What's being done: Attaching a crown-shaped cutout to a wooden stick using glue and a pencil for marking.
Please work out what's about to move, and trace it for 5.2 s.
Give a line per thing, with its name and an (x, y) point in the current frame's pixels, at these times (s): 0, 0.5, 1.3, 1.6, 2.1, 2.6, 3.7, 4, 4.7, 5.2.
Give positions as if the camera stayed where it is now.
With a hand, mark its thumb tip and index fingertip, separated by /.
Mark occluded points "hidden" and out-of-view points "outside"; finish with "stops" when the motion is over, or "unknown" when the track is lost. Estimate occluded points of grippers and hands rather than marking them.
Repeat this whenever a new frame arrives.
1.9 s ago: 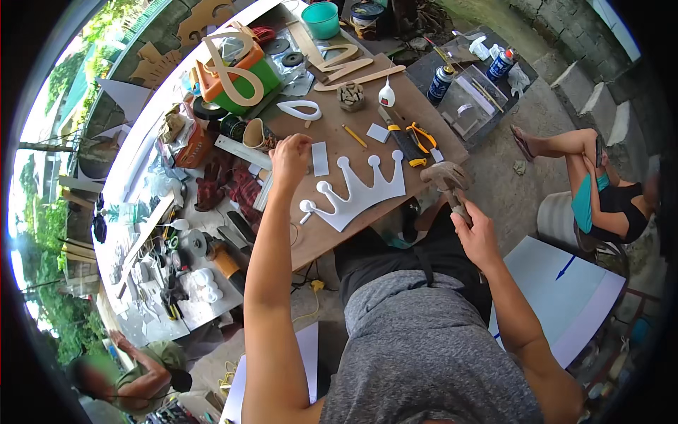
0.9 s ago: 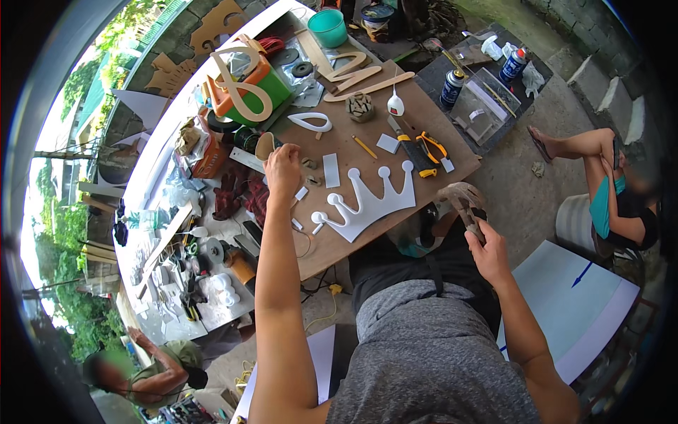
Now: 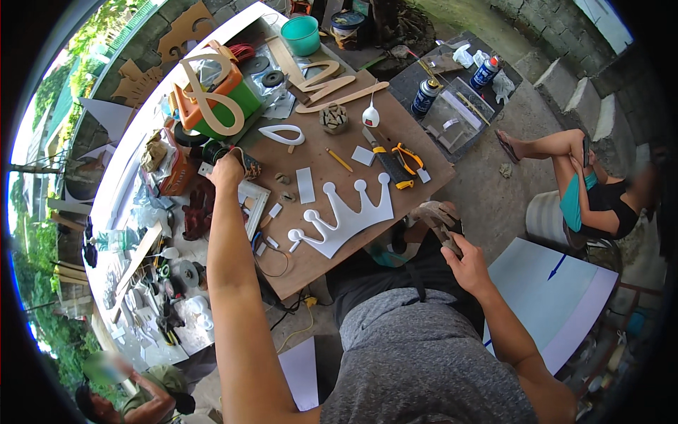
claw hammer: (448, 240) (450, 240) (448, 244) (442, 244) (425, 240) (384, 219) (373, 215) (408, 211) (449, 230) (477, 214)
left hand: (239, 162)/(233, 157) (235, 155)/(229, 155) (284, 163)/(282, 158) (339, 192)/(340, 186) (336, 194)/(340, 192) (337, 197)/(344, 192) (338, 196)/(344, 190) (335, 191)/(343, 182) (350, 250)/(351, 245) (362, 283)/(361, 276)
right hand: (444, 248)/(447, 236) (445, 248)/(449, 233) (443, 250)/(446, 236) (436, 250)/(439, 235) (423, 243)/(427, 225) (387, 221)/(392, 205) (378, 217)/(382, 202) (411, 212)/(414, 199) (439, 229)/(437, 222) (464, 210)/(463, 206)

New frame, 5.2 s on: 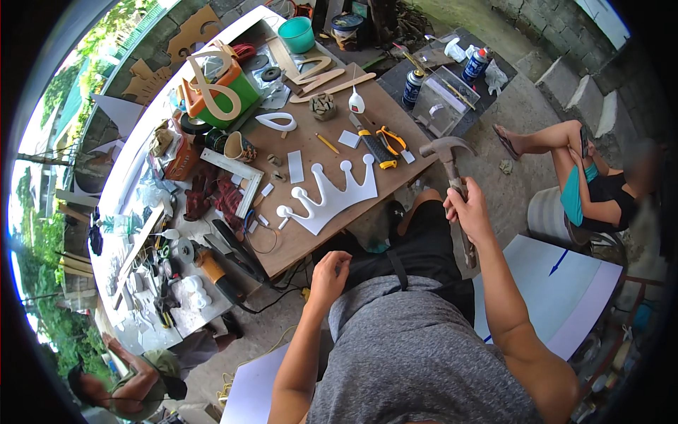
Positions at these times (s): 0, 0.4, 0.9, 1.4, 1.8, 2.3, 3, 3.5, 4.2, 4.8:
claw hammer: (457, 185) (438, 152) (411, 136) stops
left hand: (349, 263)/(348, 257) (352, 270)/(351, 265) (353, 277)/(354, 272) (522, 317)/(540, 308) (564, 360)/(582, 352) (551, 419)/(572, 415) (424, 401)/(438, 385) (362, 400)/(427, 389) outside (386, 321)/(396, 313)
right hand: (449, 188)/(449, 185) (429, 152)/(433, 159) (400, 131)/(407, 128) (405, 143)/(410, 135) (420, 150)/(421, 138) (410, 151)/(409, 144) (407, 166)/(405, 159) (398, 187)/(395, 179) (406, 207)/(397, 203) (401, 195)/(392, 193)

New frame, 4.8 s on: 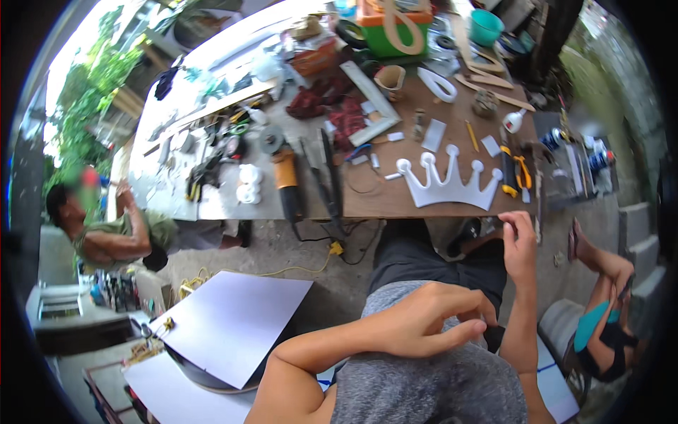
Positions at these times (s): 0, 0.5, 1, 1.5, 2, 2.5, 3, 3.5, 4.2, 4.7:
long thin wooden strip: (215, 106) (215, 106) (215, 106) (215, 106) (215, 106) (209, 109) (206, 113) (204, 94) (132, 79) (178, 124)
left hand: (481, 328)/(482, 325) (411, 247)/(414, 235) (407, 239)/(409, 230) (358, 210)/(360, 201) (297, 126)/(298, 119) (275, 84)/(272, 83) (274, 80)/(272, 81) (261, 60)/(246, 60) (187, 66)/(162, 57) (318, 163)/(273, 127)
right hand: (510, 225)/(505, 218) (486, 216)/(482, 211) (490, 214)/(487, 210) (486, 217)/(483, 213) (486, 219)/(483, 215) (491, 225)/(489, 221) (488, 217)/(485, 213) (482, 215)/(479, 212) (476, 217)/(473, 211) (440, 204)/(434, 195)

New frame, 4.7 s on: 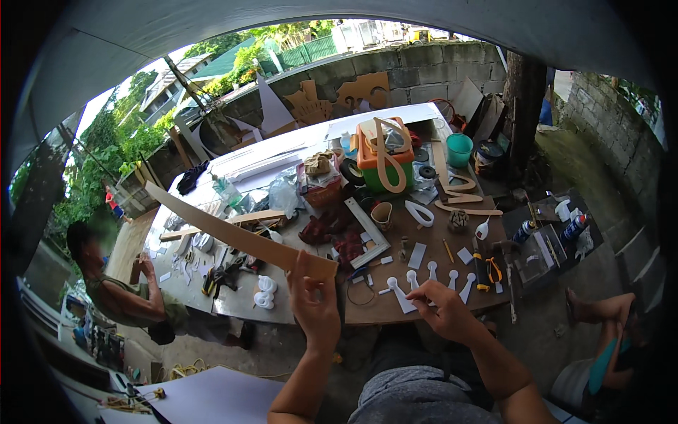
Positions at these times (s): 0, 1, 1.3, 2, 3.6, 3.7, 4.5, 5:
long thin wooden strip: (233, 235) (299, 274) (318, 309) (350, 316) stops
left hand: (330, 278)/(301, 251) (314, 308)/(312, 294) (308, 305)/(309, 301) (320, 315)/(318, 316) (355, 291)/(350, 285) (354, 289)/(350, 285) (366, 238)/(359, 226) (359, 223)/(358, 220)
right hand: (417, 303)/(412, 298) (415, 295)/(403, 288) (433, 305)/(424, 302) (443, 319)/(445, 302) (472, 312)/(472, 305) (471, 312)/(471, 305) (475, 312)/(473, 307) (477, 309)/(475, 304)

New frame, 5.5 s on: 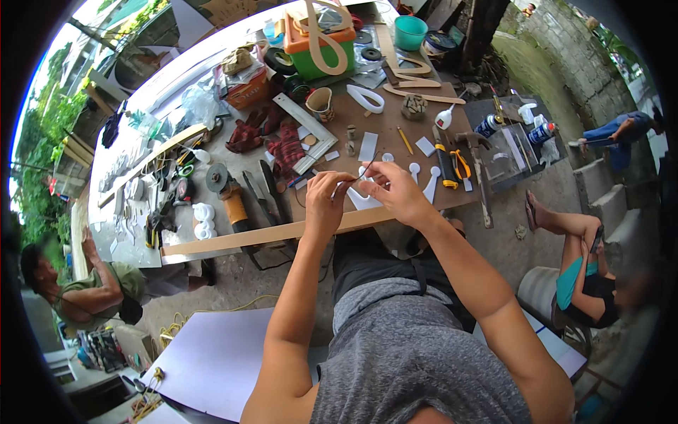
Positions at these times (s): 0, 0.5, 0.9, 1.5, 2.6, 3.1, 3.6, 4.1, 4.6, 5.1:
thin dark wire: (358, 178) (393, 181) (397, 185) (420, 195) (412, 122) (431, 120) (427, 160) (407, 161) (399, 171) (397, 171)
left hand: (347, 183)/(349, 177) (347, 200)/(349, 199) (347, 193)/(347, 185) (386, 197)/(382, 180) (334, 106)/(333, 101) (308, 107)/(307, 108) (313, 167)/(299, 153) (307, 147)/(305, 145) (304, 172)/(293, 153) (303, 165)/(295, 149)
right hand: (363, 181)/(364, 173) (420, 161)/(409, 164) (440, 165)/(425, 163) (436, 171)/(434, 172) (481, 140)/(480, 136) (543, 149)/(543, 142) (528, 158)/(527, 155) (531, 170)/(528, 163) (520, 176)/(515, 171) (518, 184)/(515, 175)

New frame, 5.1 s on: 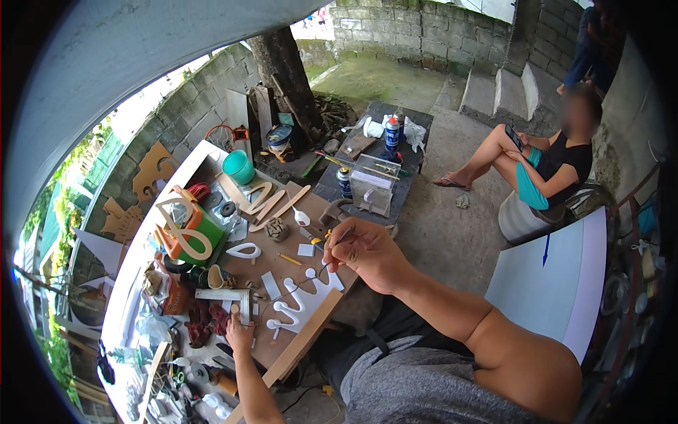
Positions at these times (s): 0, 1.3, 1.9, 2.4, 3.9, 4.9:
thin dark wire: (296, 289) (295, 293) (354, 311) (321, 311) hidden hidden
left hand: (250, 324)/(236, 317) (231, 317)/(230, 318) (245, 336)/(244, 322) (315, 301)/(323, 300) (314, 308)/(305, 296) (312, 304)/(301, 289)
right hand: (336, 252)/(333, 245) (344, 253)/(341, 251) (410, 214)/(398, 211) (325, 307)/(326, 307) (317, 301)/(327, 299) (317, 299)/(325, 296)

